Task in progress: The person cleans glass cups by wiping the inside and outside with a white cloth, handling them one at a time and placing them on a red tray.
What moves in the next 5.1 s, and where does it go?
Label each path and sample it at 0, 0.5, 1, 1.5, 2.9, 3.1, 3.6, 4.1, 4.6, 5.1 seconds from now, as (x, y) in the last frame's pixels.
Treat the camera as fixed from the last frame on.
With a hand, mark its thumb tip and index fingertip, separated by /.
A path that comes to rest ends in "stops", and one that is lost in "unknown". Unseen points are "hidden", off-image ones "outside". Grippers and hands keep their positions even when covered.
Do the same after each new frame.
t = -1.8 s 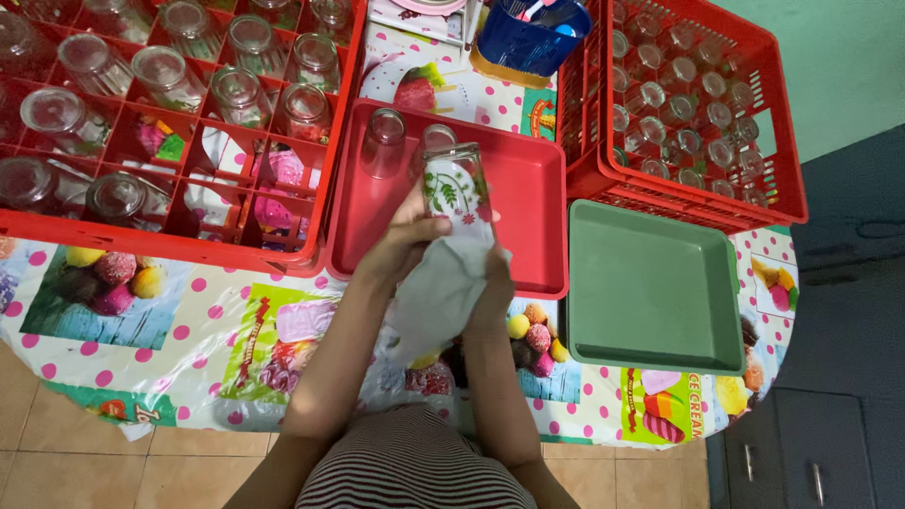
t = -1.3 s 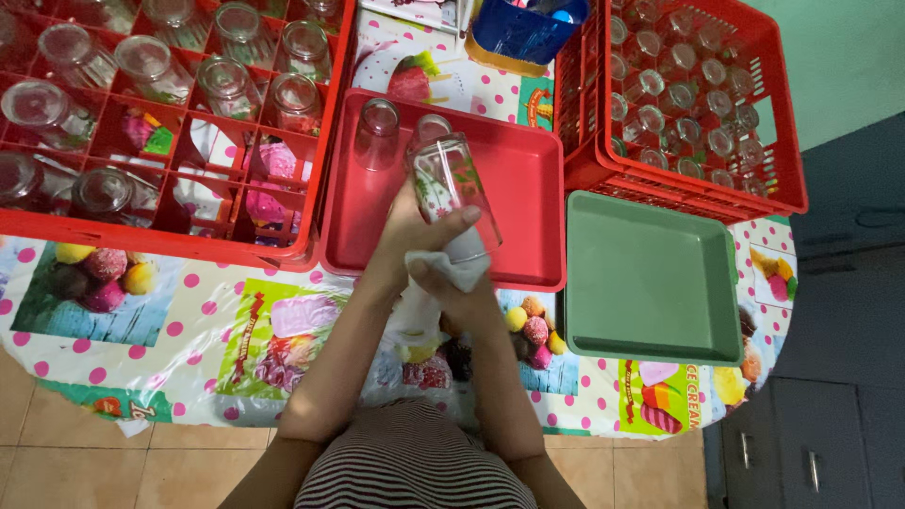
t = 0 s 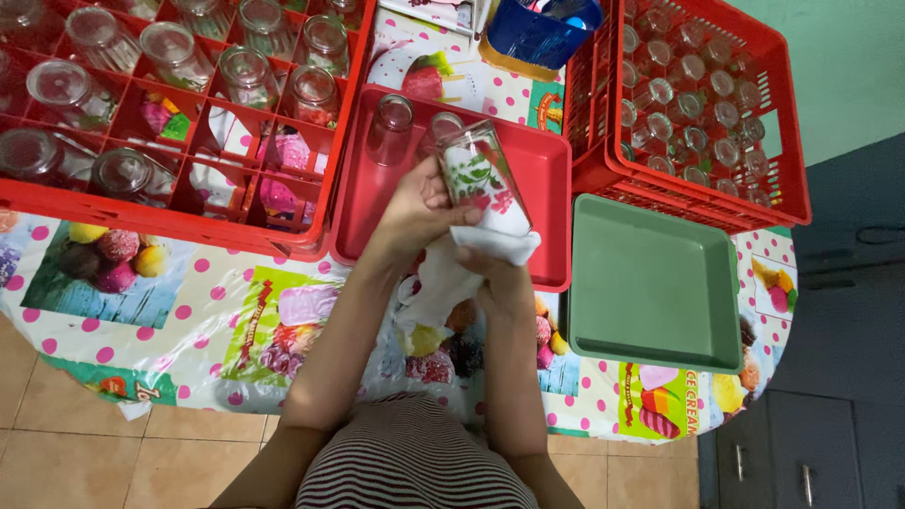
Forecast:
clear drinking glass with floral print: (484, 184) (452, 195) (462, 210) (478, 147) (472, 112) (474, 126) (503, 182) (484, 187) (495, 190) (496, 181)
white cloth: (460, 266) (470, 269) (497, 226) (491, 210) (469, 231) (485, 217) (534, 212) (493, 247) (513, 230) (505, 238)
left hand: (479, 216)/(471, 157) (460, 245)/(451, 143) (469, 252)/(459, 184) (467, 199)/(467, 133) (498, 168)/(455, 91) (497, 177)/(452, 97) (479, 242)/(478, 160) (507, 240)/(440, 131) (479, 231)/(484, 170) (466, 221)/(457, 171)
right hand: (463, 241)/(470, 211) (485, 226)/(490, 197) (506, 174)/(512, 201) (496, 185)/(497, 167) (453, 239)/(442, 239) (470, 232)/(449, 222) (543, 209)/(516, 212) (479, 234)/(455, 216) (532, 234)/(505, 212) (513, 246)/(485, 214)

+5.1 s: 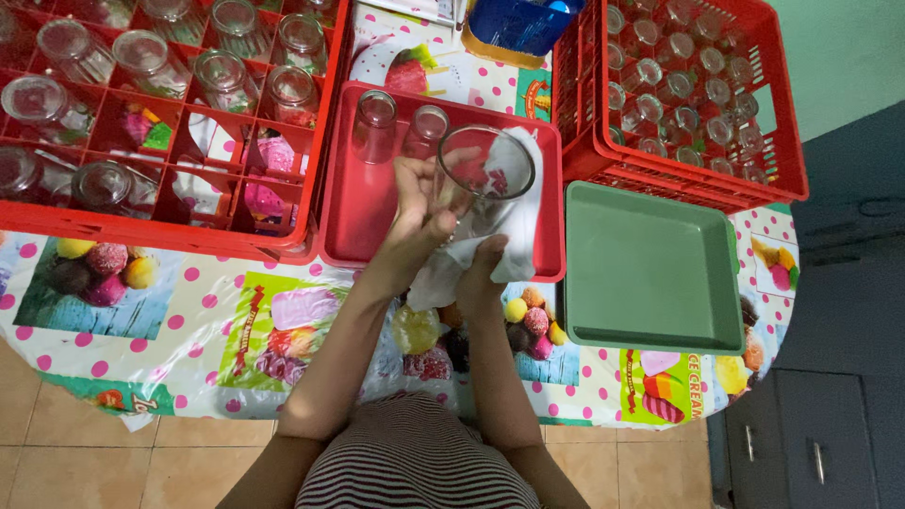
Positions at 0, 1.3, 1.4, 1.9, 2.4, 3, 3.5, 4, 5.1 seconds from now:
clear drinking glass with floral print: (481, 177) (456, 203) (457, 200) (449, 186) (449, 190) (446, 188) (432, 179) (453, 188) (455, 187)
white cloth: (495, 233) (459, 258) (455, 258) (446, 261) (432, 255) (427, 252) (415, 254) (424, 248) (435, 226)
left hand: (447, 219)/(439, 168) (419, 152)/(421, 165) (398, 138)/(398, 148) (455, 162)/(429, 125) (463, 176)/(442, 152) (439, 165)/(449, 150) (424, 155)/(423, 131) (444, 177)/(428, 138) (450, 192)/(423, 154)
right hand: (503, 240)/(474, 210) (519, 212)/(509, 188) (503, 225)/(495, 208) (409, 256)/(432, 212) (393, 267)/(430, 203) (398, 262)/(435, 197) (370, 283)/(416, 200) (390, 291)/(415, 201) (393, 264)/(424, 191)

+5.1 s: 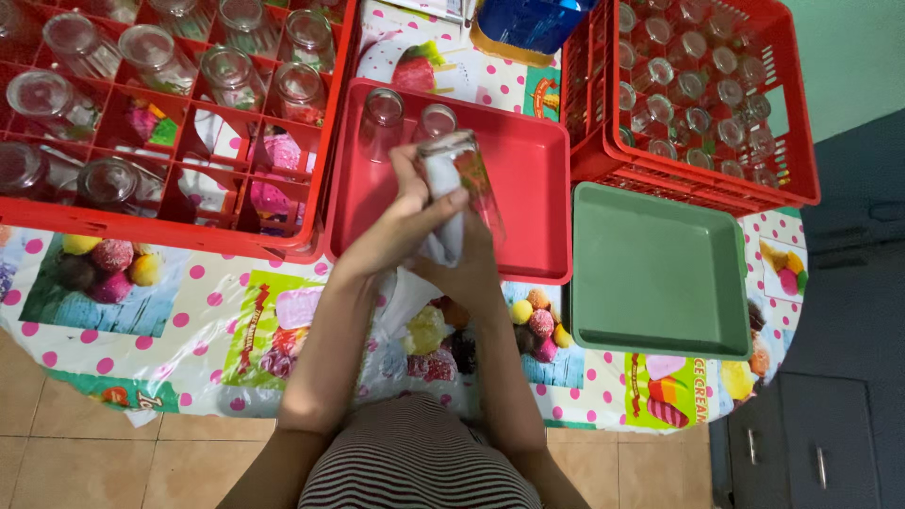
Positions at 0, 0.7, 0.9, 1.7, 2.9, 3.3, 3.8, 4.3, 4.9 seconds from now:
clear drinking glass with floral print: (462, 187) (498, 233) (497, 230) (458, 149) (470, 163) (493, 207) (467, 170) (481, 170) (459, 180)
white cloth: (441, 226) (495, 275) (530, 251) (491, 207) (497, 198) (534, 178) (485, 217) (493, 217) (487, 203)
left hand: (458, 192)/(431, 153) (472, 268)/(475, 213) (472, 261)/(480, 207) (482, 200)/(430, 134) (486, 205)/(450, 153) (497, 237)/(487, 204) (500, 223)/(458, 139) (492, 208)/(455, 159) (484, 231)/(442, 140)
right hand: (398, 264)/(430, 190) (576, 216)/(552, 237) (646, 215)/(597, 221) (483, 234)/(510, 188) (487, 221)/(493, 182) (577, 163)/(593, 104) (500, 218)/(478, 188) (516, 220)/(511, 178) (509, 199)/(510, 143)

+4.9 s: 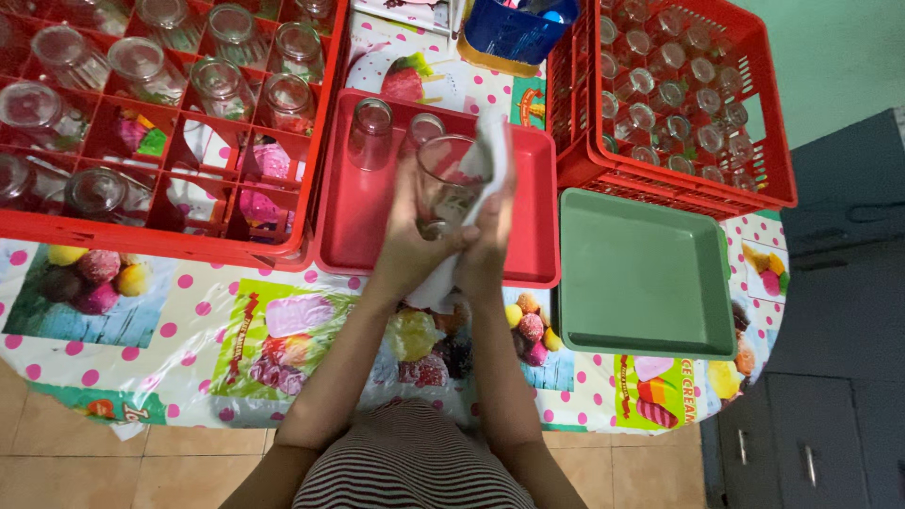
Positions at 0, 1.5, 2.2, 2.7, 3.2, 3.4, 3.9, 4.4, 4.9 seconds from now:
clear drinking glass with floral print: (451, 184) (453, 177) (480, 233) (457, 211) (453, 200) (452, 190) (468, 195) (505, 227) (468, 209)
white cloth: (478, 205) (451, 258) (444, 274) (439, 285) (433, 282) (432, 282) (485, 228) (528, 222) (483, 261)
left hand: (475, 232)/(434, 145) (486, 227)/(430, 145) (474, 258)/(472, 188) (463, 241)/(448, 168) (457, 239)/(441, 165) (459, 228)/(427, 157) (474, 234)/(420, 155) (505, 276)/(472, 189) (483, 242)/(446, 180)
right hand: (500, 200)/(500, 149) (495, 222)/(458, 221) (515, 212)/(483, 200) (517, 218)/(467, 205) (478, 226)/(454, 217) (463, 229)/(449, 226) (497, 225)/(475, 217) (563, 226)/(561, 203) (557, 222)/(533, 208)

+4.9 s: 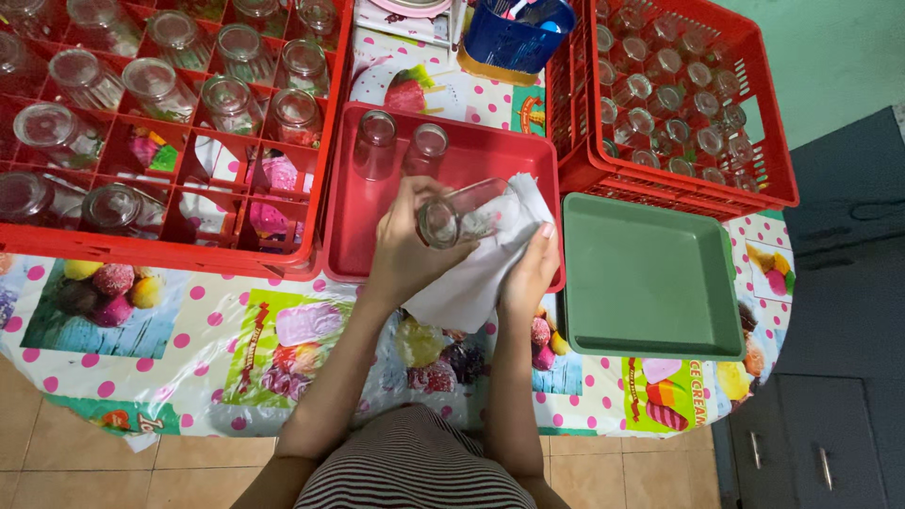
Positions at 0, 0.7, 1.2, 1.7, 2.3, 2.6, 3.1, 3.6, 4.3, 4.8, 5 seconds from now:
clear drinking glass with floral print: (464, 215) (471, 204) (457, 188) (464, 174) (466, 158) stops
white cloth: (481, 266) (469, 280) (473, 266) (470, 257) (463, 261) (461, 259) (460, 261) (387, 246) (266, 231) (263, 226) (255, 230)
clear drinking glass with floral print: (122, 211) (122, 211) (122, 211) (122, 211) (122, 211) (122, 211) (122, 211) (122, 211) (101, 222) (54, 225) (20, 222)
clear drinking glass: (424, 151) (424, 151) (424, 151) (424, 151) (424, 142) (404, 155) stops
left hand: (478, 246)/(440, 187) (494, 222)/(458, 175) (473, 206)/(448, 164) (475, 192)/(455, 152) (478, 178)/(450, 155) (476, 172)/(459, 188) (468, 184)/(461, 180) (340, 152)/(332, 141) (137, 219)/(108, 204) (94, 222)/(77, 215) (57, 222)/outside
right hand: (551, 225)/(528, 212) (504, 224)/(486, 219) (527, 219)/(514, 199) (512, 202)/(512, 182) (498, 196)/(497, 181) (496, 192)/(495, 175) (508, 193)/(506, 173) (384, 159)/(383, 121) (149, 205)/(128, 161) (149, 201)/(132, 158) (159, 204)/(140, 157)

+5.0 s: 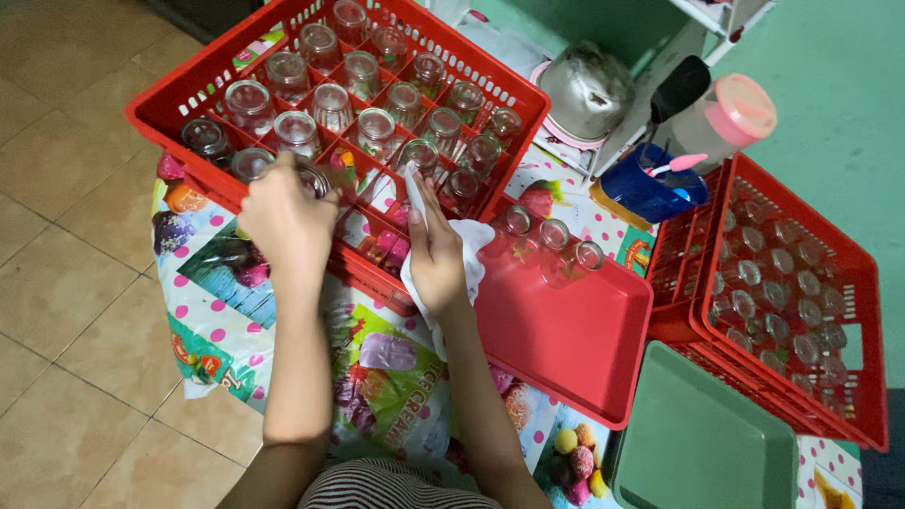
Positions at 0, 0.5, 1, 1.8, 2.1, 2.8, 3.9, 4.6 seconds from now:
white cloth: (461, 254) (505, 249) (614, 288) (608, 312) (622, 308) (596, 299) (606, 300) (577, 316)
clear drinking glass with floral print: (311, 187) (511, 189) (602, 276) (600, 279) (600, 293) (583, 277) (591, 280) (582, 270)
left hand: (324, 194)/(300, 178) (497, 224)/(474, 204) (572, 300)/(566, 255) (602, 305)/(582, 269) (587, 305)/(582, 289) (585, 300)/(557, 261) (586, 289)/(571, 262) (594, 296)/(574, 252)
right hand: (414, 211)/(413, 175) (503, 246)/(515, 201) (647, 272)/(677, 242) (603, 334)/(618, 297) (648, 296)/(681, 266) (606, 306)/(620, 274) (623, 303)/(644, 267) (586, 324)/(596, 296)

